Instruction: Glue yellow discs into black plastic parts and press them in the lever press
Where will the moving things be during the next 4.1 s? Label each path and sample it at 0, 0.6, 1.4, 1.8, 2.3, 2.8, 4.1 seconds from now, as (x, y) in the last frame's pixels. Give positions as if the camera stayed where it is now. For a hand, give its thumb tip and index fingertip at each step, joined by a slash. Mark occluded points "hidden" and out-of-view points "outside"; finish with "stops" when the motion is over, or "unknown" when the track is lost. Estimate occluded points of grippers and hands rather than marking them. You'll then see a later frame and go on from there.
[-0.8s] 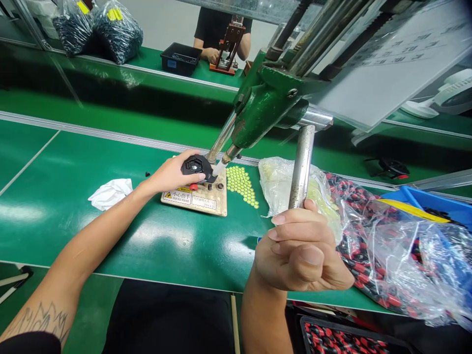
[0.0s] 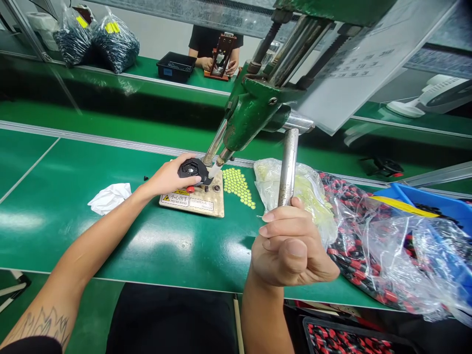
metal press lever with black knob: (288, 177) (283, 176) (297, 179) (283, 174) stops
right hand: (289, 236)/(262, 248) (271, 229)/(254, 243) (309, 238)/(277, 254) (276, 231)/(258, 245) (272, 230)/(259, 244) (279, 232)/(257, 245) (281, 235)/(259, 247)

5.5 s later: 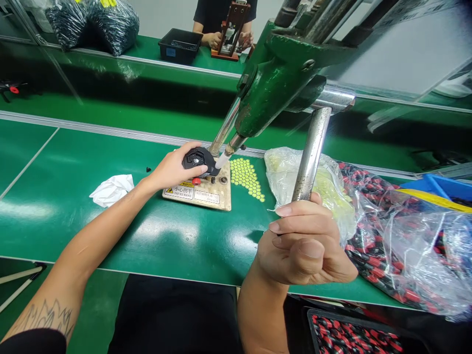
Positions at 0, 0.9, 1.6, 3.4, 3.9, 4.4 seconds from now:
metal press lever with black knob: (308, 164) (308, 165) (304, 165) (371, 161) stops
right hand: (308, 238)/(273, 248) (306, 237)/(272, 245) (305, 232)/(278, 248) (151, 225)/(154, 222) (150, 224)/(152, 221) (155, 223)/(159, 222)

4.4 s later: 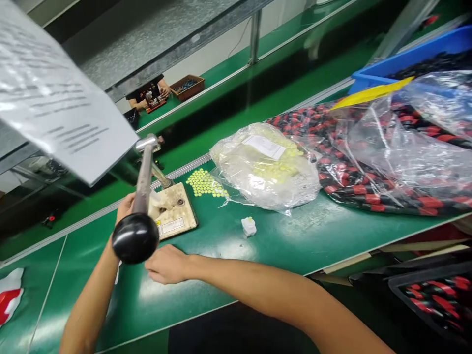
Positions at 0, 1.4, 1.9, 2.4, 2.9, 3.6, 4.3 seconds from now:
left hand: (142, 197)/(145, 197) (155, 204)/(163, 206) stops
right hand: (149, 276)/(154, 273) (157, 270)/(161, 275) stops

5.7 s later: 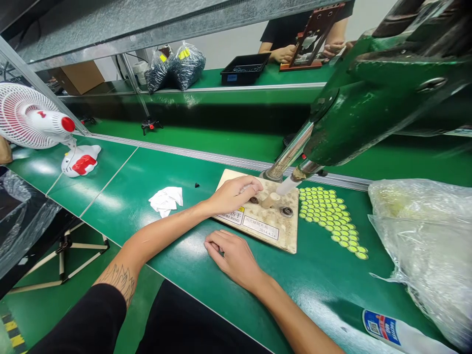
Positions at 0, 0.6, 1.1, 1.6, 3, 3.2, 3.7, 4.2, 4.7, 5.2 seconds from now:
left hand: (259, 187)/(260, 192) (259, 187)/(260, 192) (258, 187)/(260, 193) (263, 195)/(259, 191) (260, 188)/(249, 186) (262, 188)/(249, 186) (260, 188)/(250, 186) (262, 189)/(250, 187) (262, 188)/(250, 187) (258, 189)/(250, 186)

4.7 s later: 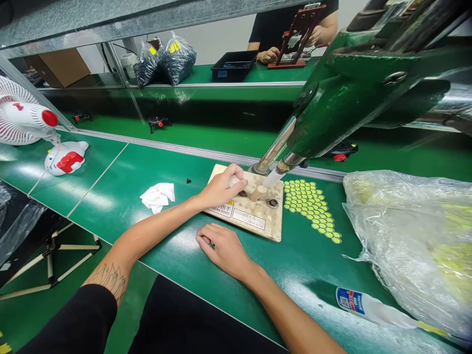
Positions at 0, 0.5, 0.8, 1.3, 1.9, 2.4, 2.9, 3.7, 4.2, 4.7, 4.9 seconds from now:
left hand: (250, 182)/(239, 181) (247, 182)/(239, 180) (247, 182)/(239, 180) (247, 182)/(239, 180) (248, 184)/(240, 180) (249, 187)/(237, 180) (241, 181)/(238, 180) stops

